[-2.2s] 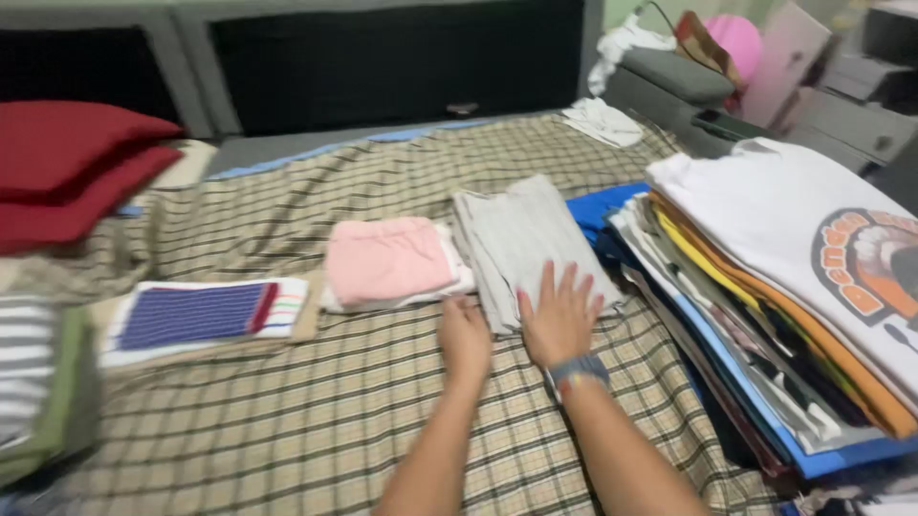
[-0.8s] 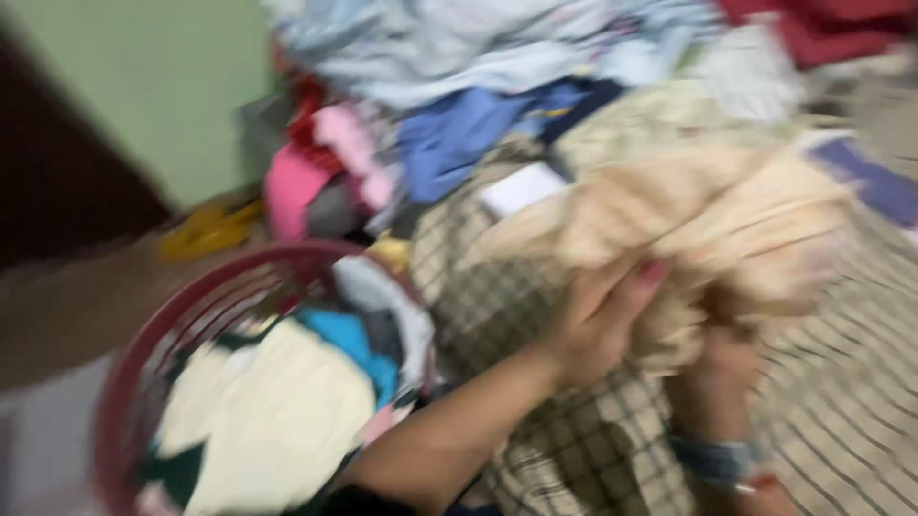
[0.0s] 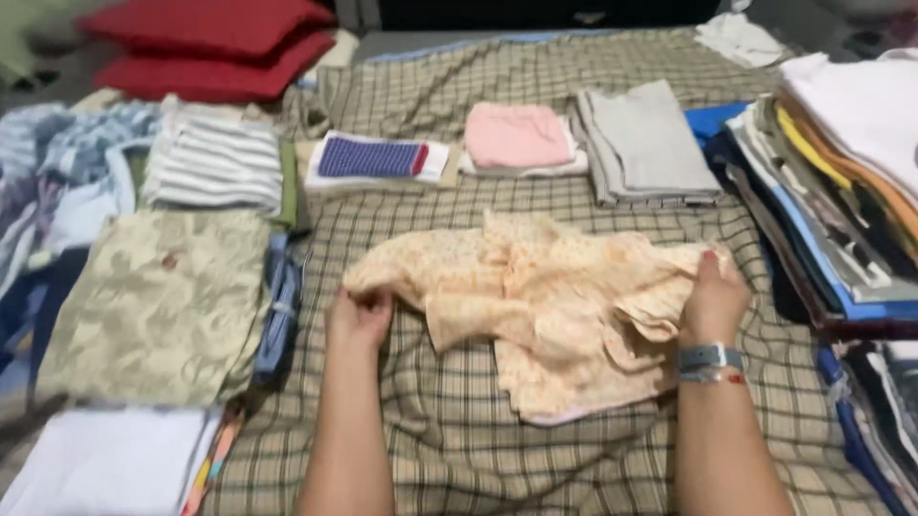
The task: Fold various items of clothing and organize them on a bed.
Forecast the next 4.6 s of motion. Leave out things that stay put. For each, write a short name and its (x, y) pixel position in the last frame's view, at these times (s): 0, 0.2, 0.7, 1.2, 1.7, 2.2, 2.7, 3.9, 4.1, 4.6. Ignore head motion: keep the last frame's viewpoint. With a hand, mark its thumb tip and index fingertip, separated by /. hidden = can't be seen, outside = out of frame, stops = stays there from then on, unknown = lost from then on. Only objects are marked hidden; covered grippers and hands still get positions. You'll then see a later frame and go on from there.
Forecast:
peach floral blouse: (552, 304) (531, 302) (554, 291) (547, 333) (546, 345) (544, 355) (554, 332) (482, 353) (495, 338) (524, 365)
left hand: (346, 275)/(363, 263) (365, 263)/(415, 251) (314, 233)/(344, 231) (536, 307)/(545, 301) (541, 297)/(538, 296) (536, 351)/(516, 288) (424, 239)/(422, 226) (446, 382)/(455, 370) (527, 321)/(516, 284) (426, 264)/(454, 274)
right hand: (707, 256)/(693, 255) (659, 252)/(695, 233) (851, 226)/(836, 226) (600, 338)/(590, 315) (621, 407)/(612, 385) (623, 422)/(656, 353) (655, 396)/(661, 358) (542, 382)/(543, 301) (562, 332)/(585, 256) (627, 335)/(614, 318)

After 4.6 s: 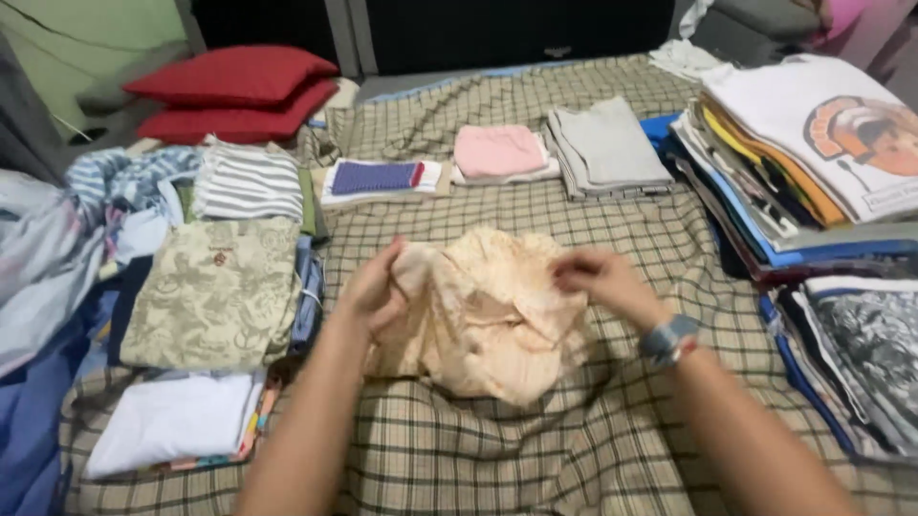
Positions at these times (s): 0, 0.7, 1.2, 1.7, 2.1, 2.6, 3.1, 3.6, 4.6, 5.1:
peach floral blouse: (485, 312) (470, 316) (469, 323) (456, 321) (470, 317) (469, 310) (467, 307) (484, 294) (446, 288) (453, 324)
left hand: (398, 238)/(421, 246) (466, 342)/(445, 326) (354, 289)/(381, 286) (495, 289)/(517, 323) (479, 329)/(459, 305) (473, 274)/(473, 289) (461, 270)/(465, 284) (398, 247)/(391, 239) (350, 113)/(450, 137) (247, 197)/(255, 160)
right hand: (562, 277)/(552, 267) (499, 309)/(496, 286) (556, 261)/(530, 260) (533, 275)/(513, 240) (510, 319)/(531, 279) (545, 284)/(546, 293) (547, 309)/(540, 285) (568, 237)/(567, 239) (457, 293)/(461, 270) (635, 131)/(598, 56)

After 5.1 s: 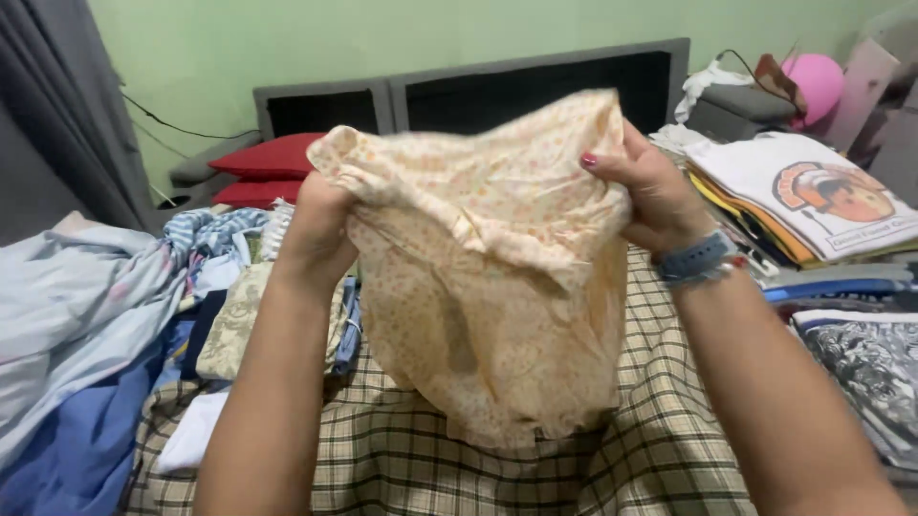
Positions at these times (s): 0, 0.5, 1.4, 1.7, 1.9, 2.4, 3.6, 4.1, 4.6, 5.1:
peach floral blouse: (485, 272) (530, 283) (558, 321) (558, 322) (556, 321) (536, 327) (527, 253) (542, 233) (543, 313) (540, 310)
left hand: (373, 182)/(377, 165) (379, 171)/(369, 161) (490, 335)/(490, 322) (507, 339)/(502, 307) (498, 331)/(480, 312) (385, 273)/(388, 274) (337, 142)/(337, 129) (356, 225)/(358, 224) (391, 333)/(383, 339) (479, 290)/(462, 285)
right hand: (593, 149)/(575, 114) (715, 137)/(714, 132) (637, 315)/(635, 310) (630, 319)/(637, 312) (634, 319)/(645, 314) (691, 290)/(698, 297) (742, 84)/(738, 83) (729, 196)/(743, 187) (710, 325)/(722, 325) (597, 282)/(617, 273)

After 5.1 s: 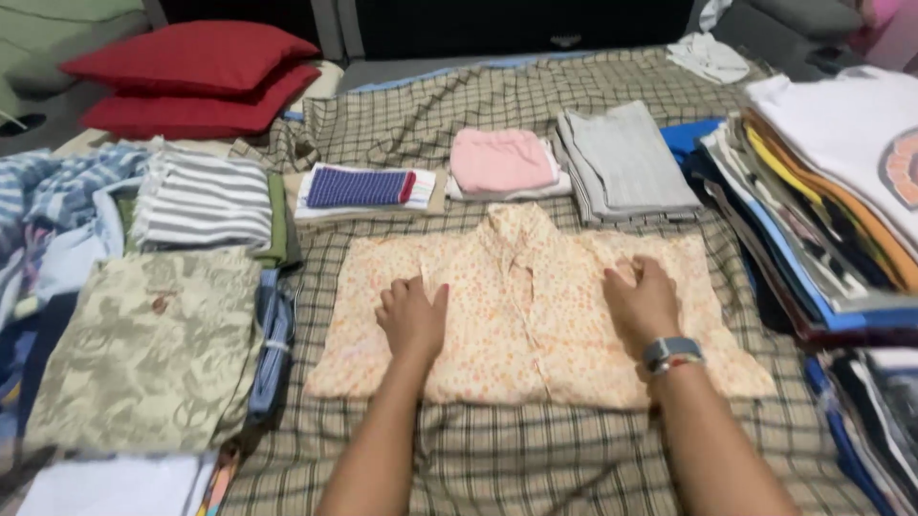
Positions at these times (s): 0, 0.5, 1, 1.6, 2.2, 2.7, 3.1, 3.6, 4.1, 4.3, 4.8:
peach floral blouse: (531, 315) (526, 285) (532, 301) (531, 282) (529, 288) (538, 293) (547, 297) (605, 285) (596, 289) (584, 296) (509, 281)
left hand: (447, 292)/(423, 281) (403, 239)/(403, 248) (429, 276)/(401, 260) (406, 268)/(407, 247) (415, 237)/(422, 215) (479, 266)/(473, 243) (361, 287)/(343, 295) (611, 289)/(570, 277) (602, 391)/(596, 329) (595, 389)/(581, 336) (471, 293)/(480, 288)
right hand: (606, 275)/(633, 259) (659, 237)/(662, 241) (628, 257)/(634, 259) (697, 233)/(695, 225) (626, 239)/(629, 230) (528, 280)/(540, 243) (578, 245)/(576, 228) (662, 245)/(685, 224) (699, 338)/(715, 329) (671, 316)/(692, 283) (466, 354)/(465, 308)

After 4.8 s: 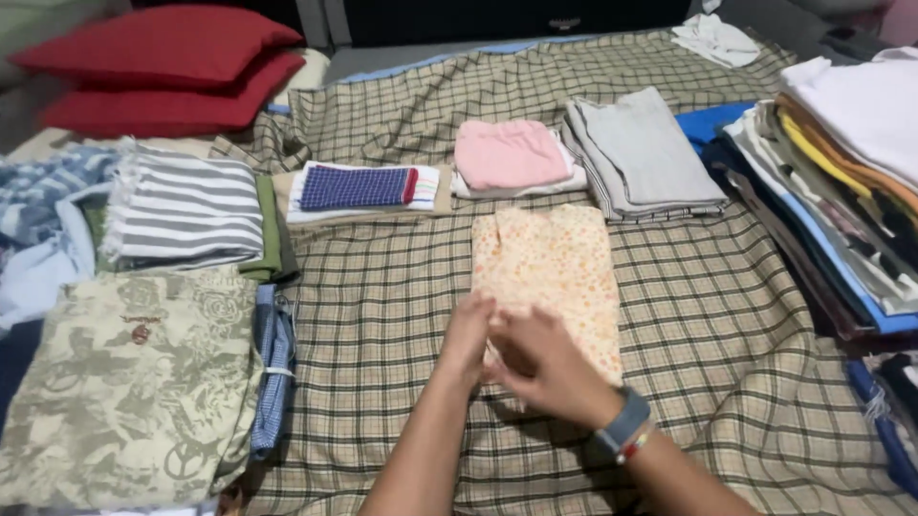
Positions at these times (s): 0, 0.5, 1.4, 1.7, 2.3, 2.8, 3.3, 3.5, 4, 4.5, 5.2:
peach floral blouse: (545, 294) (548, 293) (694, 37) (657, 120) (694, 144) stops
cream shirt: hidden hidden hidden hidden hidden outside hidden outside hidden (701, 403) (639, 311)
left hand: (497, 304)/(505, 297) (491, 313)/(470, 310) (641, 73)/(629, 46) (619, 155)/(596, 146) (579, 229)/(571, 206) outside/(305, 513) outside outside outside (534, 285)/(589, 282) (564, 319)/(541, 311)
right hand: (499, 374)/(497, 323) (478, 294)/(485, 244) (750, 97)/(751, 48) (697, 160)/(704, 137) (589, 209)/(619, 169) outside/(293, 487) outside outside outside (698, 218)/(649, 215) (579, 318)/(586, 314)

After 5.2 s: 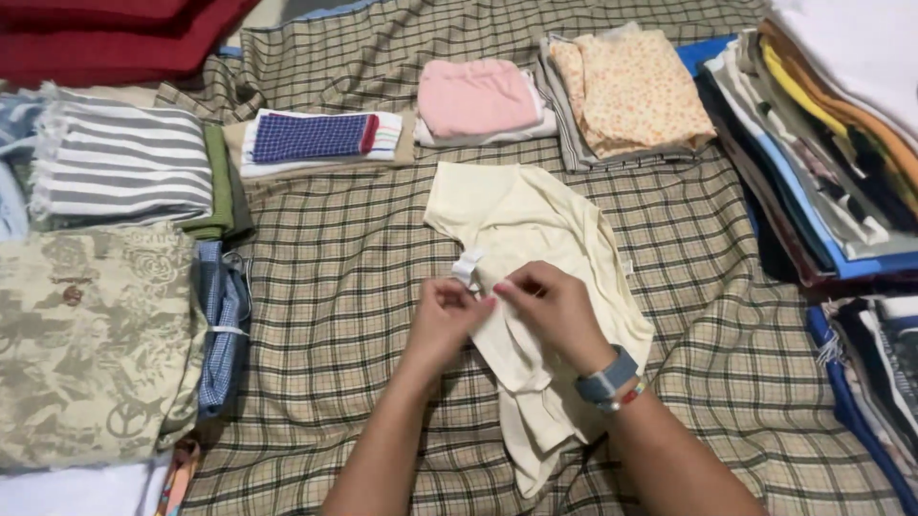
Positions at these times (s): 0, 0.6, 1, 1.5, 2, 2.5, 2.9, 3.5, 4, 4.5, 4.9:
cream shirt: (538, 294) (525, 324) (508, 332) (514, 390) (549, 401) (517, 480) (487, 389) (510, 391) (474, 378) (477, 401) (495, 428)
left hand: (486, 295)/(466, 286) (391, 341)/(404, 367) (503, 363)/(473, 332) (504, 369)/(478, 337) (414, 318)/(413, 289) (474, 339)/(511, 298) (334, 286)/(374, 264) (453, 388)/(447, 366) (393, 322)/(428, 302) (373, 323)/(417, 307) (417, 350)/(466, 336)
right hand: (499, 294)/(509, 289) (675, 303)/(656, 297) (507, 364)/(515, 355) (529, 383)/(528, 384) (747, 238)/(732, 242) (513, 358)/(510, 339) (698, 185)/(706, 184) (579, 268)/(598, 229) (494, 385)/(484, 328) (582, 355)/(576, 347) (451, 444)/(432, 381)

